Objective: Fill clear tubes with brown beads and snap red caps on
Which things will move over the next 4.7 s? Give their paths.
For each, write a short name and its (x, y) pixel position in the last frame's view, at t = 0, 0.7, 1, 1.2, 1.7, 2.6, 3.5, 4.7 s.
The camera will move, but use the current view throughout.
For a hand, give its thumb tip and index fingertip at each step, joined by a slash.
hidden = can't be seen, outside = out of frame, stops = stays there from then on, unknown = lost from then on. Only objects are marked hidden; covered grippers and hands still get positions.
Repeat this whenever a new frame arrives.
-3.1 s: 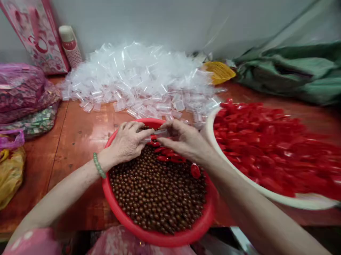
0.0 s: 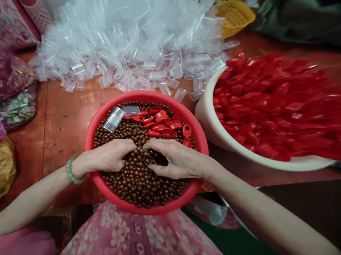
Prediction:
clear plastic tube: hidden (137, 160) (134, 151) (135, 151) (127, 156) (117, 156) (106, 161) (109, 155)
clear plastic tube: (148, 159) (152, 161) (147, 163) (148, 163) (147, 165) hidden (144, 167) (144, 167)
red plastic cap: hidden hidden hidden hidden hidden hidden (168, 134) (132, 142)
left hand: (122, 159)/(130, 161) (138, 170)/(142, 155) (140, 168)/(142, 151) (141, 170)/(145, 151) (134, 162)/(142, 148) (129, 170)/(132, 152) (104, 148)/(120, 161) (121, 168)/(127, 147)
right hand: (151, 163)/(145, 156) (155, 166)/(144, 156) (155, 167)/(144, 159) (154, 168)/(146, 163) (155, 169)/(146, 159) (132, 153)/(115, 144) (167, 138)/(161, 131) (141, 129)/(141, 126)

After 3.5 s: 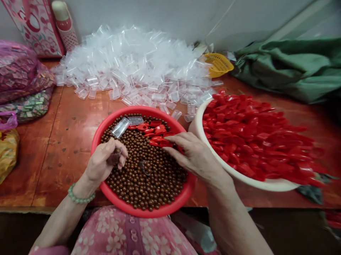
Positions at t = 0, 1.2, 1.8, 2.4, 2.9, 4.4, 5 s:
clear plastic tube: (115, 155) (116, 153) (116, 152) (117, 153) (119, 157) (122, 154) (121, 149)
red plastic cap: (166, 143) (138, 144) (130, 149) (138, 137) (130, 139) (131, 141) (136, 133)
left hand: (116, 143)/(126, 158) (127, 164)/(132, 148) (129, 162)/(132, 146) (114, 156)/(134, 144) (117, 158)/(136, 150) (123, 164)/(132, 149) (128, 156)/(132, 144)
right hand: (166, 146)/(161, 140) (147, 133)/(147, 131) (134, 153)/(127, 147) (137, 138)/(137, 135) (131, 138)/(126, 133) (132, 140)/(128, 138) (136, 134)/(135, 127)

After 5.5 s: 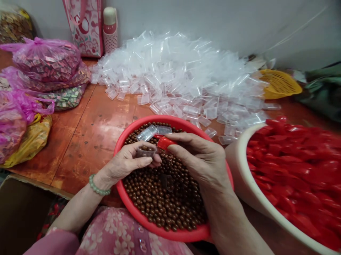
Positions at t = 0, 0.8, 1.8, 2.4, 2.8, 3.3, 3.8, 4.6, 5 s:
clear plastic tube: (146, 152) (147, 155) (147, 157) (144, 156) (143, 163) (140, 177) hidden hidden hidden
red plastic cap: (165, 144) (150, 148) (148, 151) (147, 147) (145, 151) (139, 166) hidden hidden hidden
nested clear plastic tubes: (147, 134) (147, 134) (147, 134) (147, 134) (147, 134) (147, 134) (147, 134) (143, 146) (141, 141)
left hand: (155, 161)/(158, 152) (164, 164)/(165, 161) (159, 165)/(155, 166) (158, 158)/(154, 163) (144, 135)/(158, 155) (139, 156)/(143, 166) (44, 207)/(45, 198) (150, 152)/(147, 136) (149, 147)/(147, 134)
right hand: (167, 146)/(166, 137) (152, 150)/(147, 145) (151, 154)/(149, 153) (137, 175)/(144, 142) (137, 166)/(141, 142) (132, 182)/(131, 159) (157, 146)/(149, 140) (147, 152)/(139, 134) (167, 169)/(160, 152)

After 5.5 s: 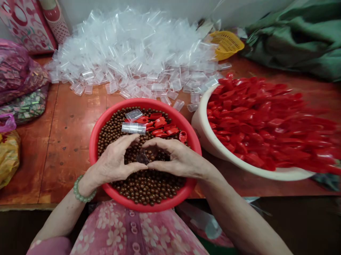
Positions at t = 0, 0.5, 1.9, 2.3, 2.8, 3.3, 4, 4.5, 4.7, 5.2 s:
clear plastic tube: (145, 157) (132, 151) (118, 141) (124, 153) (129, 155) (127, 158) (131, 159) (121, 150) (120, 146) (120, 144)
red plastic cap: hidden hidden (135, 139) (139, 151) (144, 151) (141, 156) (139, 157) (140, 151) (143, 143) (133, 143)
left hand: (146, 166)/(145, 136) (140, 161)/(144, 145) (130, 144)/(126, 138) (133, 155)/(137, 148) (134, 156)/(141, 148) (134, 159)/(144, 151) (140, 162)/(139, 157) (129, 160)/(132, 150) (126, 154)/(131, 143) (128, 151)/(129, 143)
right hand: (147, 164)/(140, 149) (145, 156)/(142, 152) (139, 148)/(136, 147) (133, 149)/(126, 152) (136, 158)/(127, 146) (134, 158)/(132, 158) (135, 158)/(130, 160) (140, 148)/(136, 149) (145, 133)/(140, 138) (130, 145)/(128, 139)

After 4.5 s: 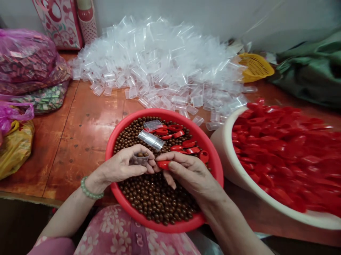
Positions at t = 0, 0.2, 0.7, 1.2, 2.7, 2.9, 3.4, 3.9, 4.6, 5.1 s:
clear plastic tube: (140, 159) (136, 156) (137, 155) (142, 161) (135, 152) (135, 150) (132, 150) (131, 153) (133, 155) (126, 154)
red plastic cap: (164, 164) (169, 159) (155, 157) (159, 162) (147, 147) (158, 152) (139, 142) (133, 146) (131, 149) (128, 145)
left hand: (153, 173)/(155, 162) (151, 165)/(154, 153) (154, 163)/(152, 153) (156, 171)/(154, 160) (148, 158)/(150, 153) (146, 156)/(149, 152) (148, 157)/(148, 151) (145, 157)/(147, 156) (145, 160)/(147, 158) (149, 156)/(151, 150)
right hand: (166, 162)/(157, 160) (176, 148)/(165, 151) (153, 156)/(150, 149) (158, 163)/(151, 155) (152, 149)/(150, 143) (162, 154)/(160, 149) (144, 145)/(144, 139) (145, 149)/(142, 149) (148, 152)/(141, 152) (135, 160)/(136, 135)

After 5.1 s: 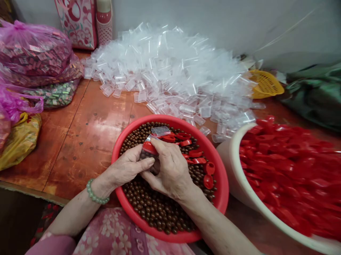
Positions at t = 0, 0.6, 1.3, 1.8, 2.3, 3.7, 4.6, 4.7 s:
clear plastic tube: (149, 157) (145, 167) (153, 170) (153, 169) (130, 187) (70, 169) stops
red plastic cap: (150, 148) (148, 153) (153, 158) (154, 155) (132, 176) (78, 163) stops
nested clear plastic tubes: (151, 140) (151, 140) (151, 140) (151, 140) (151, 140) (201, 190) (187, 173) (182, 173)
left hand: (162, 161)/(161, 155) (142, 142)/(160, 162) (148, 148)/(161, 157) (148, 145)/(161, 163) (127, 166)/(137, 170) (174, 197)/(173, 196) (144, 159)/(143, 160) (148, 161)/(148, 160)
right hand: (143, 163)/(149, 139) (138, 168)/(144, 146) (146, 171)/(149, 149) (143, 176)/(149, 149) (138, 192)/(135, 165) (204, 214)/(182, 191) (185, 178)/(185, 177) (184, 174)/(181, 176)

